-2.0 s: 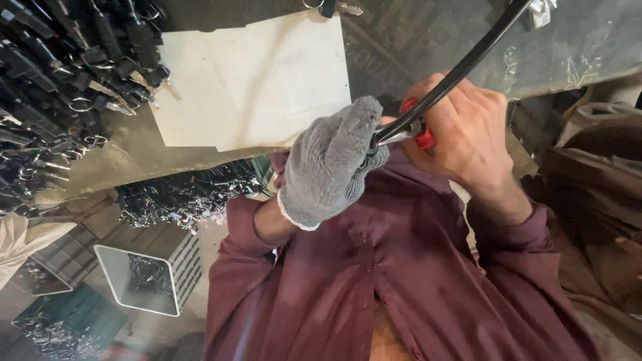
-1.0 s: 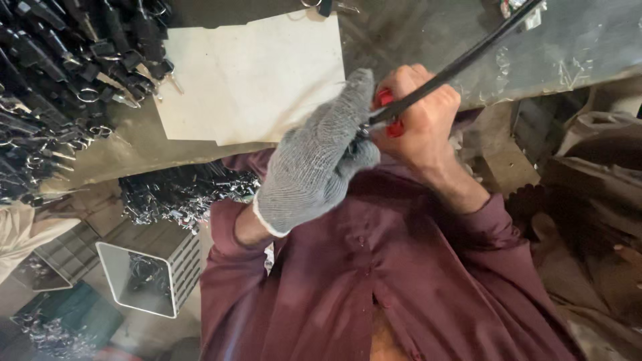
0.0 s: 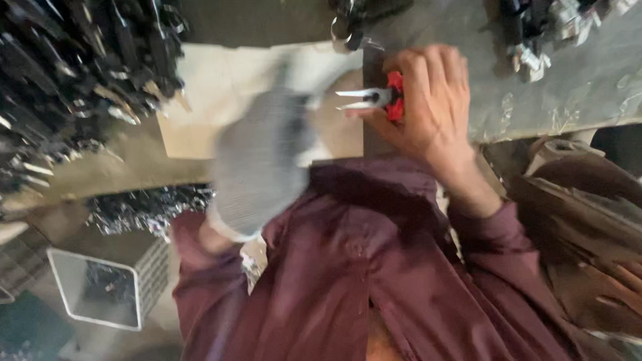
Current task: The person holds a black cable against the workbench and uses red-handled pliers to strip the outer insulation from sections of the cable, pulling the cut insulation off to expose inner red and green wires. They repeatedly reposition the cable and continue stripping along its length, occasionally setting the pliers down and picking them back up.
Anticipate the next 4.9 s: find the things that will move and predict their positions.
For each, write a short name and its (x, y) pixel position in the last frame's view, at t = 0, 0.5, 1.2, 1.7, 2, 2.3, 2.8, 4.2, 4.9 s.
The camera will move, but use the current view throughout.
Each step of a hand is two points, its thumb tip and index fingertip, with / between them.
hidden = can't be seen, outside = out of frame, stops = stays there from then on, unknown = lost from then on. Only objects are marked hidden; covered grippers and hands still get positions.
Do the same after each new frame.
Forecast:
red-handled pliers: (393, 97) (408, 65) stops
black cable with key switch: hidden hidden (467, 110) (309, 164) (354, 149) (502, 161) (502, 90) (294, 76) (329, 62)
left hand: (304, 124)/(294, 69) (341, 110)/(314, 44) (377, 187)/(392, 169) (269, 162)/(283, 141) (363, 170)/(358, 127) (450, 221)/(440, 145) (402, 150)/(424, 133) (414, 139)/(395, 101) (391, 146)/(398, 107)
right hand: (358, 108)/(400, 73) (523, 14)/(521, 26) (502, 93)/(450, 133) (337, 170)/(350, 163) (390, 181)/(396, 139) (618, 178)/(546, 180) outside (410, 131)/(411, 94) (394, 135)/(374, 112)

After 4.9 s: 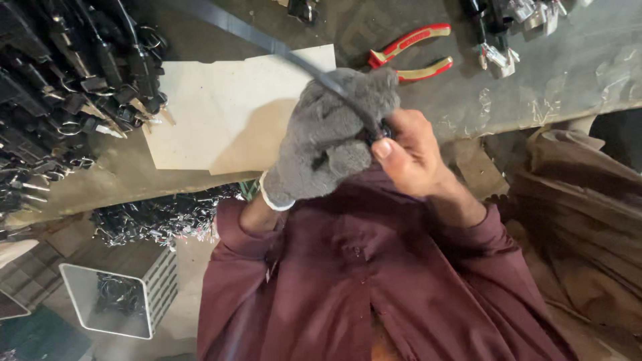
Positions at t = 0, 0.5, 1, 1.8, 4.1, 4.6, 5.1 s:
red-handled pliers: (381, 61) (381, 61) (378, 67) (383, 114) (384, 58) stops
black cable with key switch: (306, 68) (267, 106) (307, 47) (421, 77) hidden hidden hidden
black cable with key switch: hidden hidden hidden hidden hidden (396, 62) (329, 163)
left hand: (372, 147)/(374, 108) (360, 164)/(362, 145) (313, 110)/(324, 79) (353, 156)/(345, 98) (263, 79)/(217, 28) (369, 153)/(374, 126) (277, 106)/(286, 86)
right hand: (376, 135)/(357, 113) (366, 161)/(331, 137) (340, 150)/(383, 59) (345, 111)/(382, 97) unknown

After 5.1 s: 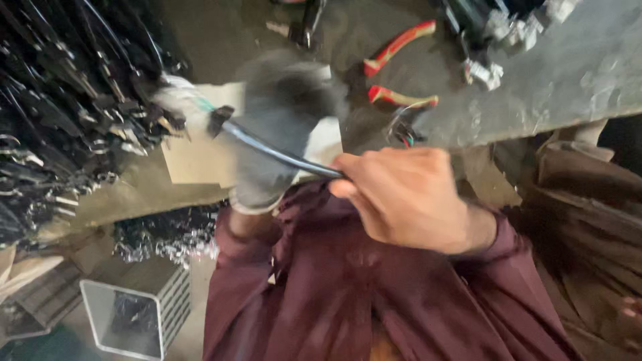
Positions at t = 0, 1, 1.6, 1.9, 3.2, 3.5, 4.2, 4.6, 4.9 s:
red-handled pliers: (378, 81) (378, 81) (378, 81) (378, 81) (378, 81) (378, 81) (391, 111) (386, 106) (383, 126)
black cable with key switch: (326, 171) (389, 69) (272, 141) (254, 132) (373, 68) (319, 59) (418, 83) (426, 85) (429, 82)
left hand: (280, 122)/(289, 105) (346, 123)/(360, 122) (353, 142)/(345, 117) (376, 138)/(360, 117) (375, 135)/(377, 118) (336, 118)/(345, 87) (346, 140)/(350, 98) (347, 149)/(350, 106) (353, 159)/(343, 97)
right hand: (336, 183)/(341, 161) (507, 44)/outside (368, 134)/(382, 90) (381, 131)/(377, 100) (378, 138)/(367, 108) (357, 157)/(381, 88) (373, 112)/(386, 99) (357, 116)/(378, 94) (347, 124)/(387, 116)

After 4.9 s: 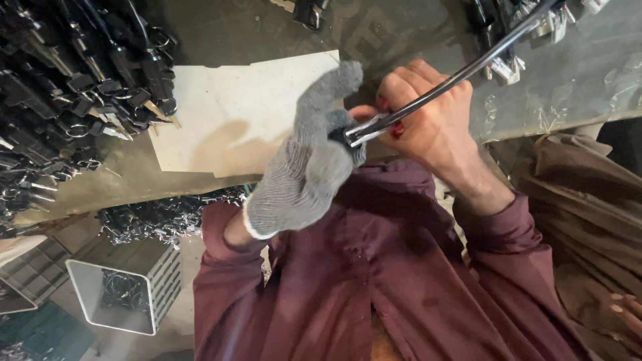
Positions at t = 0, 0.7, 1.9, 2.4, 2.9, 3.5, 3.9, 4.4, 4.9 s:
red-handled pliers: (391, 118) (399, 124) (392, 75) (398, 76) stops
black cable with key switch: (456, 78) (421, 71) hidden hidden (80, 79) stops
black cable with key switch: hidden hidden hidden hidden hidden (430, 78) (316, 226) (364, 153) (467, 141)
left hand: (362, 157)/(352, 86) (367, 144)/(350, 99) (134, 88)/(46, 34) (342, 94)/(334, 37) (343, 129)/(307, 66) (362, 170)/(374, 157) (319, 111)/(322, 89) (360, 177)/(368, 157) (388, 155)/(392, 129)
right hand: (351, 112)/(394, 105) (379, 111)/(400, 100) (388, 73)/(416, 31) unknown

